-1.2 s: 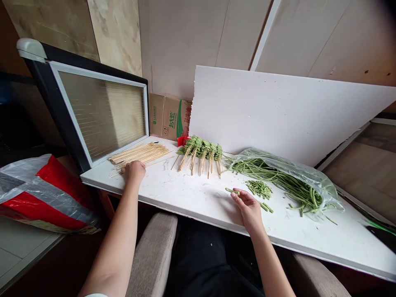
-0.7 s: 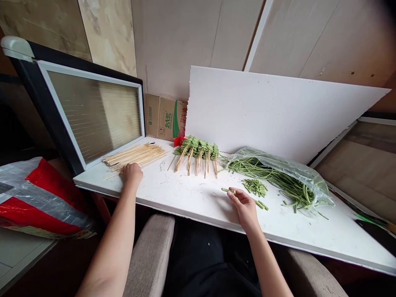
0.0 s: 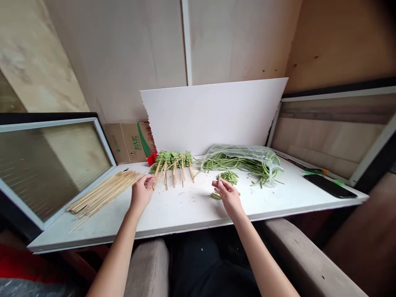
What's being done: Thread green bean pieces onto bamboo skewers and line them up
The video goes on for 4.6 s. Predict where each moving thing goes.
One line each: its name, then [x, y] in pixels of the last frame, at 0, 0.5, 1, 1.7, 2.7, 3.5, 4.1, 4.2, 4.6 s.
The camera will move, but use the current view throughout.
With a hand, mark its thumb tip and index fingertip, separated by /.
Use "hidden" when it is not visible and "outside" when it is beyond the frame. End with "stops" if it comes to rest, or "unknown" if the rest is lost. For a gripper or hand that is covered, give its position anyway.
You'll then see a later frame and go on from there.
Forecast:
bamboo skewer: [165, 171] [194, 192] [196, 194] stops
green bean piece: [218, 179] [224, 182] [222, 181] [221, 182] [220, 184] [219, 184] [205, 191] [204, 191] [199, 193]
left hand: [152, 179]/[154, 178] [177, 202]/[176, 205] [178, 204]/[178, 207] [179, 204]/[178, 207] [177, 206]/[176, 210] stops
right hand: [219, 182]/[218, 179] [227, 183]/[223, 183] [225, 183]/[223, 182] [224, 183]/[221, 182] [222, 186]/[220, 186] [219, 186]/[218, 185] [207, 192]/[209, 194] [204, 193]/[205, 195] [200, 195]/[201, 196]

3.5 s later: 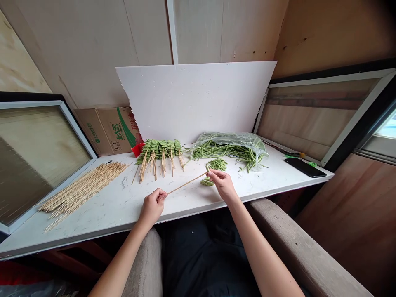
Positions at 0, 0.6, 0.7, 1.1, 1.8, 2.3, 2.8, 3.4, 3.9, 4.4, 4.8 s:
green bean piece: [208, 171] [195, 178] [193, 178] [188, 180] [188, 180] [190, 182] stops
green bean piece: hidden hidden hidden [224, 177] [224, 177] [224, 178] [223, 179] [214, 172] stops
right hand: [209, 173]/[207, 171] [196, 179]/[198, 181] [193, 180]/[195, 182] [190, 183]/[191, 183] [225, 173]/[223, 172] [226, 174]/[225, 175] [223, 178]/[224, 178] [215, 170]/[212, 169] stops

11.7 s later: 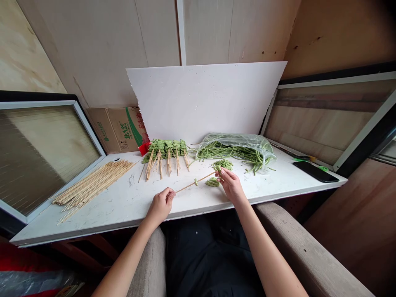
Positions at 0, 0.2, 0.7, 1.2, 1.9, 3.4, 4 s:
bamboo skewer: [195, 182] [194, 182] [194, 182] [193, 183] [192, 183] [189, 176] [189, 179]
green bean piece: [196, 182] [196, 182] [195, 181] [194, 182] [192, 183] [189, 176] [192, 179]
green bean piece: [218, 172] [217, 172] [217, 172] [217, 171] [214, 172] [191, 175] [194, 177]
green bean piece: hidden hidden hidden hidden hidden [222, 179] [224, 171]

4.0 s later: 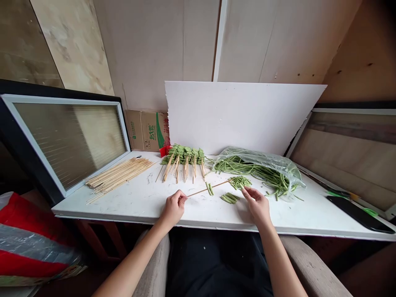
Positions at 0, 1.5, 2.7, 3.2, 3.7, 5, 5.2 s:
green bean piece: [243, 189] [237, 190] [233, 187] [214, 192] [214, 191] [216, 194] [216, 194]
green bean piece: hidden hidden hidden hidden [234, 198] [237, 190] [237, 191]
right hand: [242, 189]/[243, 187] [240, 190]/[235, 189] [234, 190]/[233, 189] [215, 195]/[215, 197] [238, 194]/[234, 191] stops

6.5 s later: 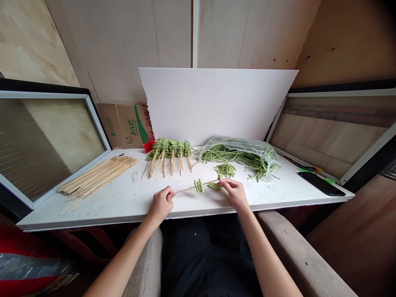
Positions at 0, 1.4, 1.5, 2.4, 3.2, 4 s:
green bean piece: [220, 179] [218, 177] [217, 177] [204, 181] stops
green bean piece: hidden hidden hidden hidden [217, 185] [223, 177]
right hand: [220, 181]/[218, 184] [218, 180]/[217, 179] [218, 180]/[217, 180] [203, 188]/[202, 185] [221, 184]/[217, 182] [223, 179]/[220, 177]

